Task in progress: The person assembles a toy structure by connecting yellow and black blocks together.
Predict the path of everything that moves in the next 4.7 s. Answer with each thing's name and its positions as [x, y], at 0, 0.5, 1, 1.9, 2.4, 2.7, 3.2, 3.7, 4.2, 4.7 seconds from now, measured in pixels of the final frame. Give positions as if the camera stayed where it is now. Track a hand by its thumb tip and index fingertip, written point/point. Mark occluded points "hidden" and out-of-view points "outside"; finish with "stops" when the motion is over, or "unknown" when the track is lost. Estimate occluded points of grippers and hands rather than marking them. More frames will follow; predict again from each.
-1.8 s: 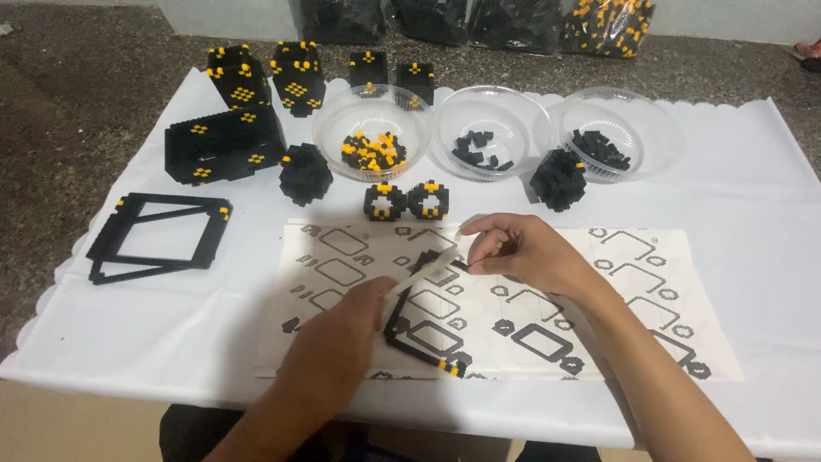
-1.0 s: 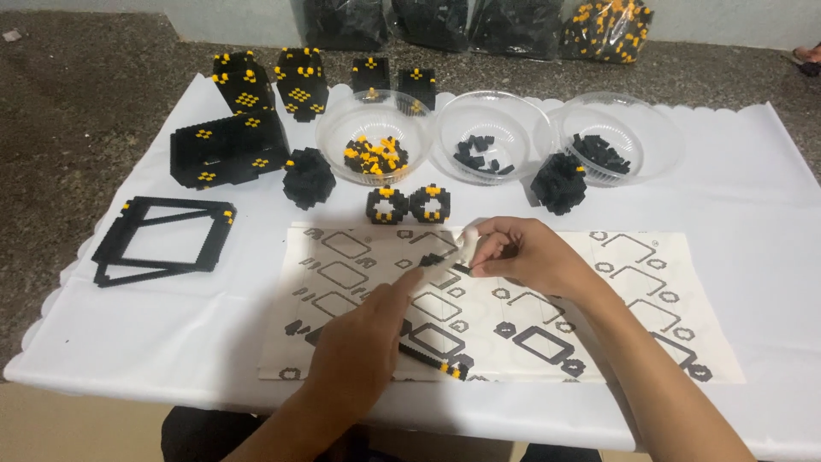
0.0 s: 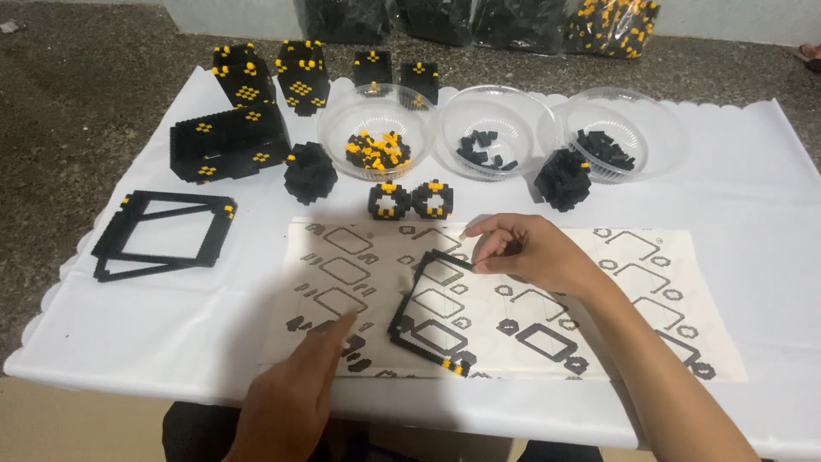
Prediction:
small white plastic hammer: [376, 302] [330, 270] [337, 236] [380, 247] [362, 301] [361, 329] [480, 186] [481, 198] [392, 176] [385, 162]
U-shaped black block frame: [409, 294] [416, 273] [423, 249] [433, 251] [433, 252] [434, 252] [441, 252] stops
left hand: [332, 359]/[353, 313] [283, 320]/[301, 280] [309, 263]/[322, 253] [346, 279]/[354, 261] [321, 344]/[338, 311] [318, 372]/[327, 344] [427, 195]/[444, 197] [447, 213]/[456, 201] [369, 179]/[379, 170] [360, 169]/[368, 165]
right hand: [475, 266]/[466, 243] [485, 262]/[475, 243] [478, 278]/[477, 263] [468, 253]/[465, 250] [466, 255]/[461, 247] [466, 257]/[456, 242] [513, 207]/[503, 185] [507, 216]/[503, 206] [495, 230]/[490, 224] [508, 225]/[487, 224]

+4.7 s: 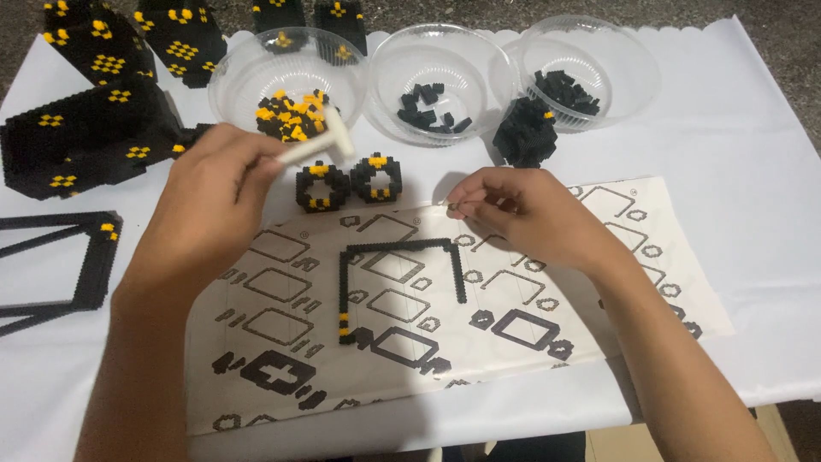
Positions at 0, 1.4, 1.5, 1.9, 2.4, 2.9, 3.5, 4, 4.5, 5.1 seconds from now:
small white plastic hammer: [309, 148] [295, 222] stops
U-shaped black block frame: [398, 245] [409, 250] [409, 249] [409, 241] [417, 245] [413, 260] [400, 289] stops
left hand: [275, 163]/[288, 154] [388, 257]/[406, 239] [389, 255]/[405, 237] [388, 247]/[403, 223] [396, 245]/[409, 227] [411, 248]/[412, 229] [265, 154]/[250, 138] [278, 163]/[270, 167] [275, 160]/[266, 162] [274, 160]/[263, 159]
right hand: [475, 207]/[449, 209] [536, 183]/[518, 181] [537, 182]/[514, 179] [533, 172]/[512, 170] [476, 231]/[460, 220] [437, 246]/[426, 236] [320, 87]/[319, 85] [340, 131]/[317, 115] [312, 137]/[301, 135] [339, 128]/[323, 124]

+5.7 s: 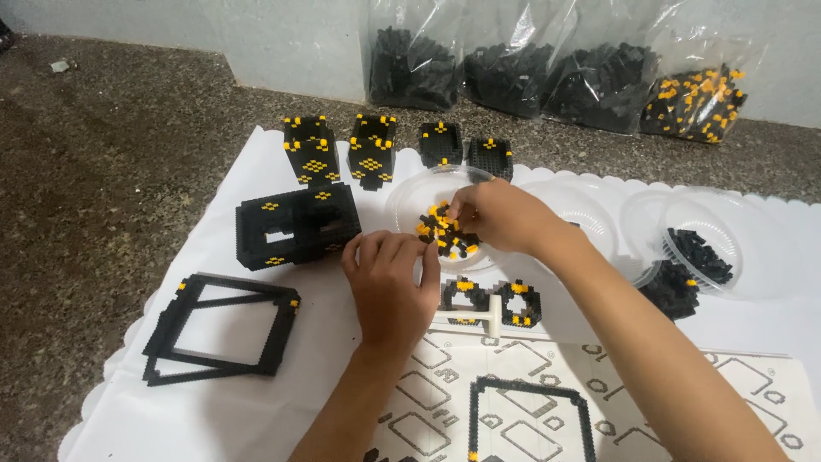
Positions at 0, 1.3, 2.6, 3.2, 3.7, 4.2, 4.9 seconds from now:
U-shaped black block frame: [527, 386] [527, 386] [527, 386] [591, 437] [499, 446] [480, 409] [475, 414]
small yellow block: hidden hidden hidden [695, 309] [618, 340] [554, 379] hidden
left hand: [436, 248]/[426, 246] [435, 252]/[436, 251] [424, 262]/[438, 253] outside/[621, 424] [582, 417]/[575, 399] [543, 355]/[545, 338] [548, 364]/[547, 355]
right hand: [464, 229]/[456, 215] [538, 268]/[526, 262] [471, 225]/[466, 230] [702, 324]/[700, 294] [632, 338]/[614, 327] [570, 392]/[552, 370] [570, 390]/[552, 383]

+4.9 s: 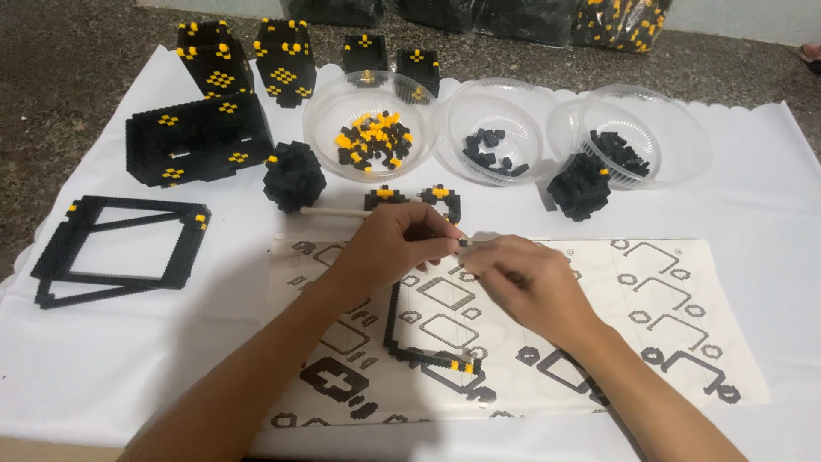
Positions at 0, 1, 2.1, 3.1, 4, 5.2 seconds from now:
small white plastic hammer: [339, 213] [339, 213] [339, 213] [392, 205] [469, 210] [475, 234]
U-shaped black block frame: [394, 305] [407, 305] [400, 308] [440, 282] [449, 261] [450, 245]
small yellow block: hidden [489, 247] [485, 254] [519, 300] [512, 308] hidden
left hand: [454, 246]/[456, 240] [464, 248]/[470, 231] [465, 257]/[473, 238] [370, 211]/[372, 196] [436, 223]/[452, 210] [443, 229]/[456, 220]
right hand: [476, 269]/[459, 263] [496, 251]/[494, 236] [490, 262]/[490, 234] [495, 281]/[484, 250] [555, 230]/[549, 273] [484, 308]/[476, 283]

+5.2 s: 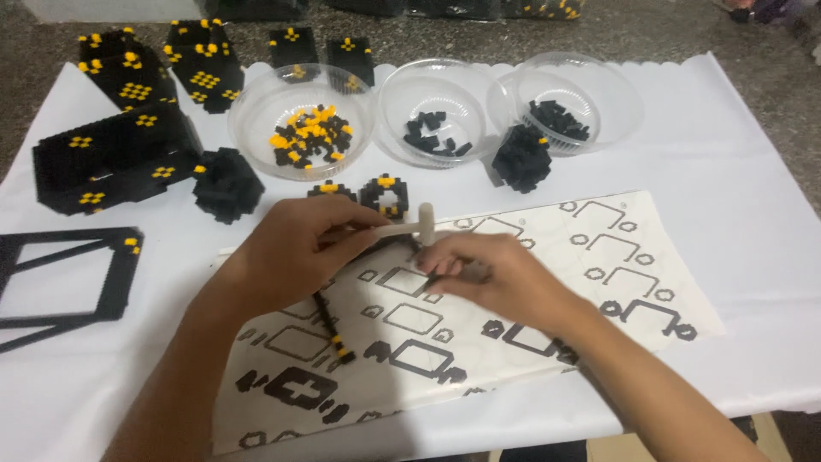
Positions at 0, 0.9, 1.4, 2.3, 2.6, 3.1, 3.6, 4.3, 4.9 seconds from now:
small white plastic hammer: [398, 230] [416, 262] [428, 272] [428, 288] [400, 209] [404, 252] [406, 283] [417, 290] [404, 283]
U-shaped black block frame: [384, 243] [402, 242] [414, 250] [404, 252] [366, 266] [386, 260] [392, 254] [393, 249] [386, 251]
small yellow block: hidden [436, 283] [442, 300] hidden hidden hidden hidden [431, 304] [424, 304]
left hand: [370, 228]/[385, 217] [391, 259]/[404, 260] [399, 267]/[424, 262] [393, 279]/[414, 283] [370, 223]/[387, 209] [378, 256]/[394, 250] [381, 279]/[396, 271] [385, 285]/[405, 278] [377, 279]/[395, 272]
right hand: [428, 302]/[416, 278] [446, 298]/[418, 234] [455, 310]/[421, 246] [459, 319]/[421, 259] [436, 314]/[407, 234] [430, 322]/[418, 225] [398, 319]/[401, 237] [446, 343]/[404, 254] [444, 334]/[407, 249]

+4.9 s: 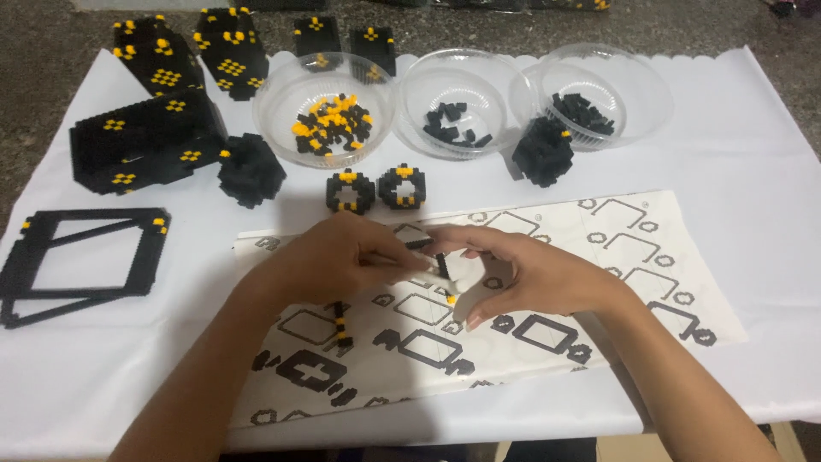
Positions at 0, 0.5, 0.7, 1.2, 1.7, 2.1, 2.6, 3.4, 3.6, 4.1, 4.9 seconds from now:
small white plastic hammer: [432, 278] [425, 251] [410, 231] [387, 224] [376, 243] [376, 293] [345, 301] hidden hidden hidden [268, 250]
U-shaped black block frame: [414, 245] [420, 276] [420, 276] [375, 264] [442, 247] [442, 246] [436, 252] [436, 252] [436, 252] [431, 251] [419, 247]
small yellow block: [452, 300] [499, 312] [499, 312] [499, 312] [499, 312] [499, 312] [499, 312] [499, 312] [499, 312] [492, 312] [483, 301]
left hand: [405, 273]/[423, 266] [405, 247]/[419, 245] [382, 234]/[395, 227] [361, 223]/[373, 214] [341, 245]/[363, 238] [347, 289]/[361, 287] [322, 288]/[329, 281] [393, 255]/[406, 236] [391, 249]/[402, 231] [401, 257]/[410, 230] [387, 256]/[406, 239]
right hand: [469, 332]/[435, 244] [460, 324]/[431, 222] [453, 310]/[429, 228] [434, 330]/[417, 232] [496, 311]/[470, 215] [495, 311]/[472, 216] [522, 253]/[505, 185] [549, 183]/[550, 165] [548, 183]/[547, 166] [514, 215]/[508, 195] [477, 257]/[470, 240]

